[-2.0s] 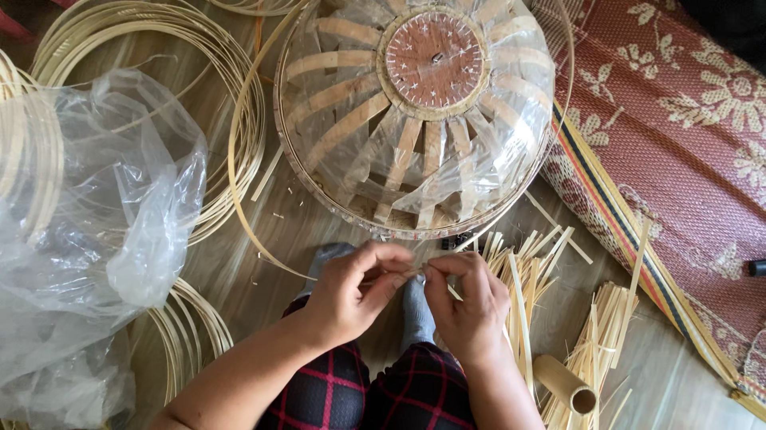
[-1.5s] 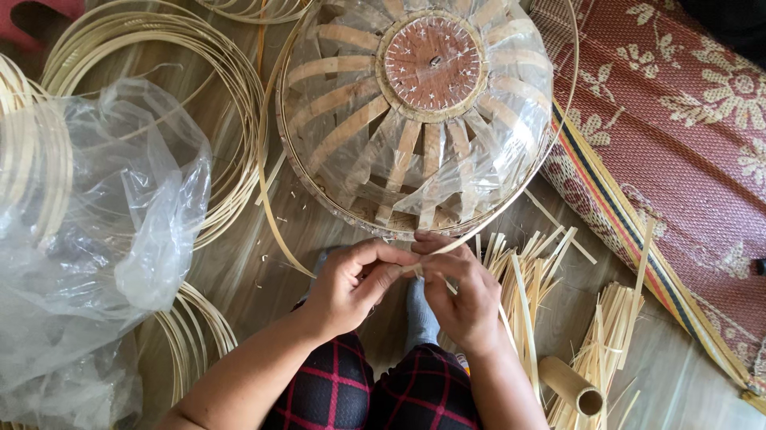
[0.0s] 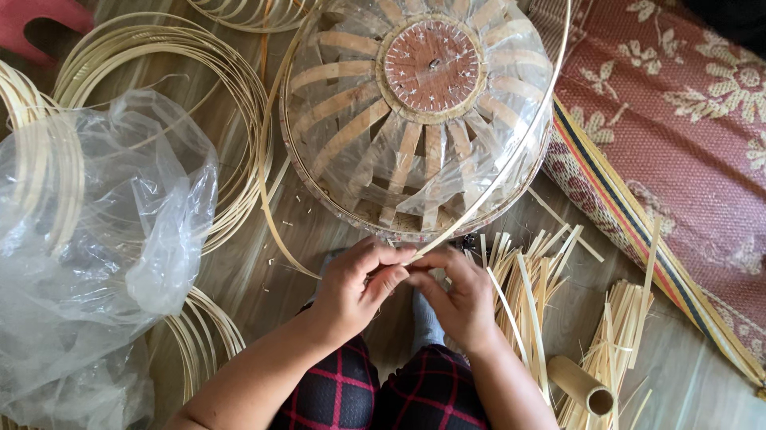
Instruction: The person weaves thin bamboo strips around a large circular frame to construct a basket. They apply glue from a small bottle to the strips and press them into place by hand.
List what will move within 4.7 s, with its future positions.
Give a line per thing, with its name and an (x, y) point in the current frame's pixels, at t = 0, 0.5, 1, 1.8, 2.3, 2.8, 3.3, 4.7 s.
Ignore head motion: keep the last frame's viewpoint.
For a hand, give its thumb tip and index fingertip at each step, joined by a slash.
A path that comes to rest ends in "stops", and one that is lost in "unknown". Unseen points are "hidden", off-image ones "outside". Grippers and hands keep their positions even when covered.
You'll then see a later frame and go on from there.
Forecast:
large bamboo strip hoop: (413, 107) (410, 108) (398, 73) (294, 90) (271, 91) (237, 94) (305, 76) (389, 97)
thin curled bamboo strip: hidden hidden hidden (403, 111) (407, 118) (422, 83) (628, 174) (613, 196)
left hand: (404, 270)/(408, 250) (406, 275)/(403, 265) (391, 288)/(406, 265) (298, 224)/(292, 214) (297, 226)/(291, 216) (295, 235)/(288, 231) (350, 266)/(344, 264) (270, 168)/(248, 144)
right hand: (412, 275)/(419, 263) (420, 274)/(423, 268) (513, 243)/(504, 232) (498, 201)/(492, 206) (518, 190)/(511, 195) (533, 181)/(542, 172) (627, 278)/(628, 267) (482, 211)/(483, 200)

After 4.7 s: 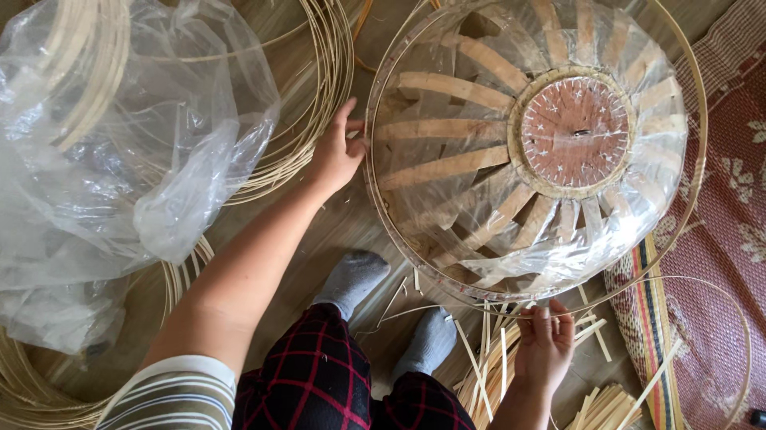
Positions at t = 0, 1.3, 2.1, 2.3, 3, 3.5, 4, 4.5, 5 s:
plastic-wrapped dome basket frame: (529, 149) (520, 144) (492, 165) (494, 176) (471, 178) (485, 191) (488, 195) (494, 201) (492, 216)
large bamboo strip hoop: (536, 149) (523, 145) (499, 163) (511, 172) (504, 172) (513, 173) (506, 177) (506, 183) (497, 203)
left hand: (364, 141)/(357, 102) (357, 89)/(371, 62) (354, 114)/(364, 82) (367, 104)/(380, 86) (398, 48)/(404, 43) (461, 50)/(464, 48) (480, 50)/(484, 44) (503, 49)/(498, 48) (467, 43)/(470, 48)
right hand: (544, 313)/(550, 302) (544, 291)/(568, 286) (592, 289)/(603, 281) (610, 298)/(615, 288) (639, 233)/(632, 225) (646, 165)/(644, 161) (630, 152)/(626, 147) (614, 127)/(609, 125) (617, 140)/(611, 145)

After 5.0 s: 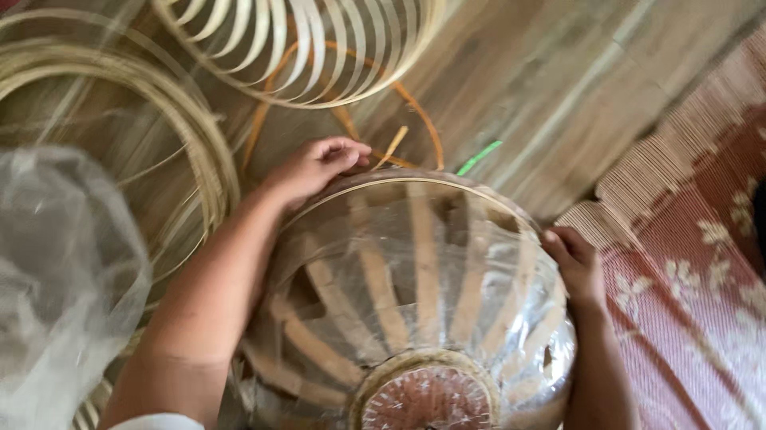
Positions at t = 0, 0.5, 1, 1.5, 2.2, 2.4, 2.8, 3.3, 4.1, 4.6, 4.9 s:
plastic-wrapped dome basket frame: (409, 334) (426, 334) (433, 302) (423, 303) (444, 313) (452, 325) (477, 333) (481, 340) (469, 332) stops
large bamboo strip hoop: (409, 328) (424, 329) (424, 293) (419, 302) (440, 314) (447, 326) (472, 336) (477, 341) (463, 332) stops
left hand: (355, 156)/(366, 151) (258, 273)/(263, 250) (252, 286)/(253, 268) (265, 325)/(269, 302) (313, 382)/(319, 360) (303, 365)/(310, 343) (357, 408)/(358, 410) outside/(331, 429) (331, 418)/(334, 413) (330, 422)/(333, 418) (328, 428)/(334, 424)
right hand: (548, 236)/(544, 236) (588, 263)/(584, 264) (496, 354)/(494, 343) outside/(453, 415) outside/(495, 412) outside/(479, 425) outside outside outside outside outside

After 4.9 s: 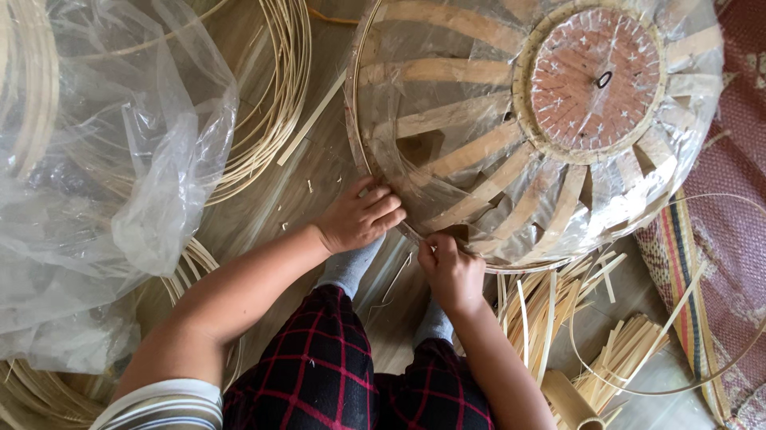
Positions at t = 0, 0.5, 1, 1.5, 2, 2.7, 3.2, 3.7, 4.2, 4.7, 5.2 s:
plastic-wrapped dome basket frame: (533, 102) (528, 99) (523, 98) (523, 97) (521, 99) (518, 102) (516, 99) (523, 101) (527, 122) (523, 126) (519, 126)
large bamboo strip hoop: (527, 105) (520, 105) (516, 103) (514, 102) (512, 106) (508, 106) (509, 104) (515, 106) (520, 124) (516, 126) (513, 127)
right hand: (422, 238)/(430, 243) (431, 241)/(426, 234) (421, 240)/(429, 240) (422, 238)/(430, 239) (419, 236)/(431, 243) (419, 245)/(424, 242) (417, 241)/(427, 243) (420, 244)/(422, 234) stops

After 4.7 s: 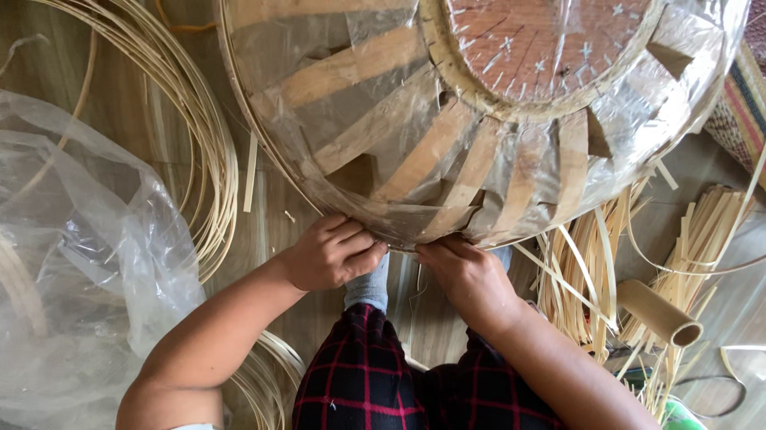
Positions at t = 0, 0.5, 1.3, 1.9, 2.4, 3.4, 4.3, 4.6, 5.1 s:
plastic-wrapped dome basket frame: (485, 50) (481, 53) (481, 56) (484, 53) (498, 59) (487, 45) (481, 5) (479, 26) (441, 33)
large bamboo strip hoop: (476, 55) (473, 57) (473, 60) (477, 58) (492, 64) (484, 49) (473, 14) (476, 32) (441, 33)
left hand: (377, 248)/(382, 242) (380, 248)/(382, 247) (377, 245)/(380, 242) (371, 254)/(375, 247) (325, 205)/(275, 171) (320, 190)/(267, 146) (246, 138)/(215, 98) (241, 125)/(217, 80) (206, 43)/(204, 5)
right hand: (427, 262)/(421, 249) (426, 259)/(425, 245) (425, 257)/(429, 247) (441, 276)/(427, 242) (494, 284)/(478, 262) (557, 215)/(574, 205) (604, 177)/(622, 155) (626, 154)/(652, 129) (676, 81)/(680, 61)

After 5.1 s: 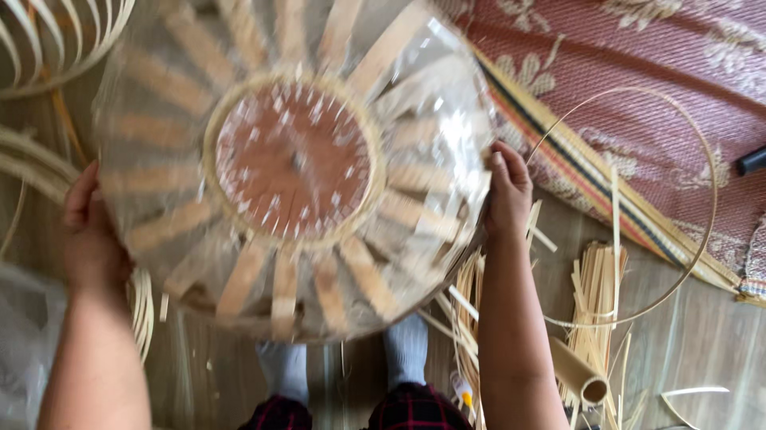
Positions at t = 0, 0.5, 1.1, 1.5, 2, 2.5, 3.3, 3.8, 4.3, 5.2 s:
plastic-wrapped dome basket frame: (293, 155) (288, 194) (292, 183) (299, 181) (295, 182) (266, 176) (320, 196) (341, 181) (349, 166) (319, 131)
large bamboo strip hoop: (293, 155) (290, 188) (290, 177) (298, 176) (292, 177) (264, 171) (315, 192) (335, 182) (342, 171) (311, 133)
left hand: (100, 196)/(98, 168) (97, 104)/(102, 92) (138, 77)/(143, 73) (142, 70)/(148, 64) (145, 67)/(148, 58) (137, 66)/(145, 60) (126, 163)/(129, 136) (142, 153)/(146, 134) (173, 257)/(149, 213) (163, 239)/(139, 209)
right hand: (496, 157)/(495, 142) (450, 72)/(447, 59) (397, 30)/(395, 23) (406, 30)/(404, 26) (355, 14)/(350, 16) outside outside/(370, 7) outside (409, 60)/(410, 49) (458, 186)/(457, 179)

